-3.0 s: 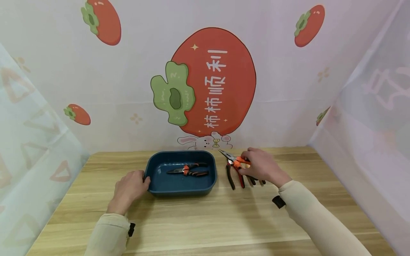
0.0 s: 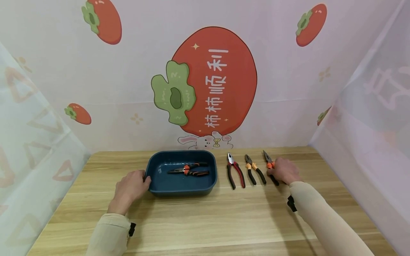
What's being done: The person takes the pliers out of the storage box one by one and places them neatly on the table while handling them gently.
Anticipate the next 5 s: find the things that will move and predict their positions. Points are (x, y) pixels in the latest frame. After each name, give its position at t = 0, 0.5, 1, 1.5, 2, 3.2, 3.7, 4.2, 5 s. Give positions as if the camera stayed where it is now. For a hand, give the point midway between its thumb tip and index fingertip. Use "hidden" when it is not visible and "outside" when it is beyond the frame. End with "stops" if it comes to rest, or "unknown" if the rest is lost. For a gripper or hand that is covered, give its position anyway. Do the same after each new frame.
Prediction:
right hand: (271, 173) (270, 173) (270, 174) (270, 175) (272, 171) (249, 165) (236, 169) (223, 166) (204, 162)

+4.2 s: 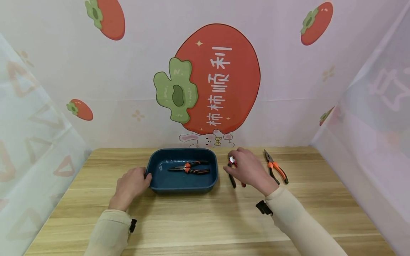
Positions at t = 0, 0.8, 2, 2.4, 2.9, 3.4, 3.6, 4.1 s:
right hand: (224, 165) (205, 160) (191, 168) (189, 169) (188, 170) stops

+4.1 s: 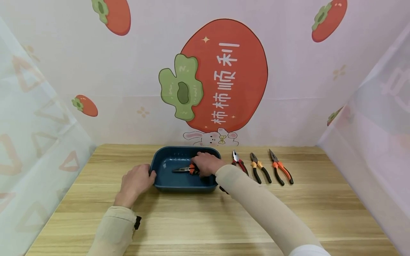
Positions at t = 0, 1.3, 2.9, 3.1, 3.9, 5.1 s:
needle-nose pliers with black orange-striped handles: (193, 169) (189, 164) (215, 155) (220, 155) (239, 155) (268, 156)
right hand: (192, 171) (188, 167) (215, 159) (220, 159) (241, 159) (268, 161)

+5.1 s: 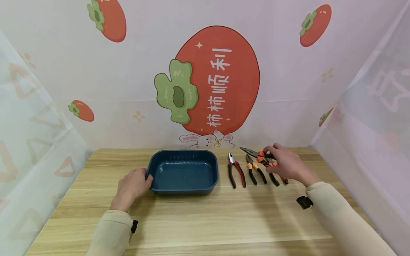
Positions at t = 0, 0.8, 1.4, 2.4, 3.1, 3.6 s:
needle-nose pliers with black orange-striped handles: (262, 156) (280, 158) (290, 161) (296, 164) (294, 167) (293, 167)
right hand: (262, 161) (279, 165) (289, 167) (294, 168) (292, 175) (292, 174)

